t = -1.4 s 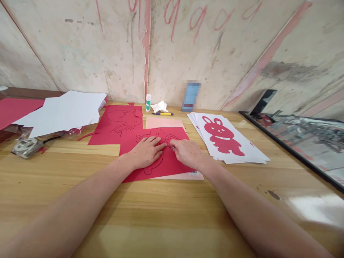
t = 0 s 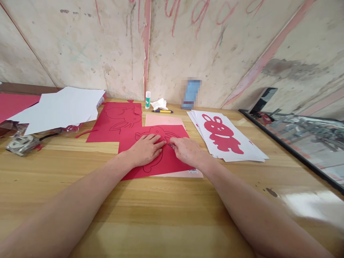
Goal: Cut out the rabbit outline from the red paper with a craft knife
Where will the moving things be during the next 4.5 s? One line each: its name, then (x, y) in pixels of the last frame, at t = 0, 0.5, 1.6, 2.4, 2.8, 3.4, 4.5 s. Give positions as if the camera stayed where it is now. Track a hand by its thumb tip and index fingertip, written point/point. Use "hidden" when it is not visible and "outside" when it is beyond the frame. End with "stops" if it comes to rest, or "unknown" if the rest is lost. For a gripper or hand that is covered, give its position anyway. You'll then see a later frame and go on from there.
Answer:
silver craft knife: (186, 153) (186, 153) (187, 152) (189, 150) (192, 150) (194, 152) (197, 152)
right hand: (176, 146)/(172, 148) (176, 148)/(171, 149) (179, 148)/(171, 149) (179, 146)/(176, 149) (181, 147)/(175, 148) (182, 149)/(176, 150) (183, 149)/(178, 150)

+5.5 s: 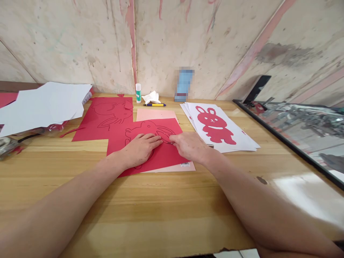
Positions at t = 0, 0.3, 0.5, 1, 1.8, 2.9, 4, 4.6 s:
silver craft knife: (191, 145) (191, 144) (191, 143) (193, 143) (195, 142) (198, 142) stops
right hand: (177, 143)/(173, 146) (178, 143)/(172, 145) (177, 143)/(173, 145) (179, 142)/(175, 146) (180, 142)/(177, 146) (184, 143)/(180, 147) (183, 142)/(182, 145) (185, 142)/(184, 146)

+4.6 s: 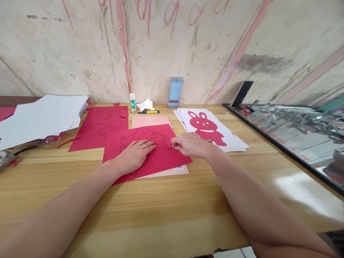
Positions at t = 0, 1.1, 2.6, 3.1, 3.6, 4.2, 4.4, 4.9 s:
silver craft knife: (192, 145) (178, 150) (189, 144) (193, 142) (192, 141) (194, 133) (190, 137) (176, 148)
left hand: (147, 152)/(157, 146) (141, 162)/(142, 149) (139, 176)/(137, 144) (147, 175)/(150, 157) (144, 171)/(150, 156) (141, 173)/(147, 164) (132, 163)/(144, 161) (134, 168)/(143, 156)
right hand: (178, 147)/(178, 150) (164, 144)/(164, 148) (174, 141)/(179, 139) (177, 138)/(184, 137) (178, 136)/(184, 135) (186, 120)/(189, 129) (180, 124)/(181, 131) (164, 142)/(162, 145)

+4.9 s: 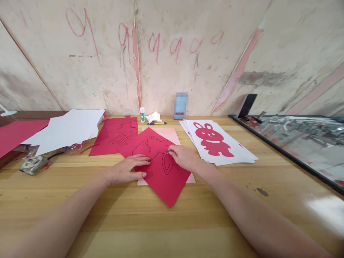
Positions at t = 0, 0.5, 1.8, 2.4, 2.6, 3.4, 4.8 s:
silver craft knife: (183, 158) (179, 152) stops
left hand: (144, 175)/(152, 164) (154, 168)/(161, 161) (156, 167)/(162, 159) stops

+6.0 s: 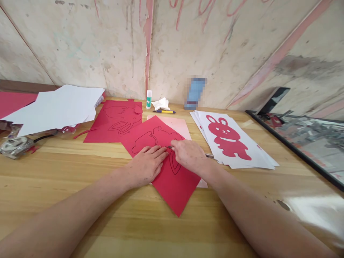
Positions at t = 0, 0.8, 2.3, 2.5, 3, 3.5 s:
silver craft knife: (191, 152) (192, 152) (196, 148) (195, 148) (198, 145) (199, 143)
left hand: (163, 164)/(169, 153) (163, 164)/(168, 153) (163, 164)/(168, 154) (162, 164)/(168, 154) (162, 163)/(167, 153) (148, 148)/(149, 138)
right hand: (175, 148)/(174, 150) (177, 149)/(176, 152) (185, 150)/(179, 152) (184, 150)/(179, 152) (182, 140)/(182, 144) (188, 145)/(189, 140)

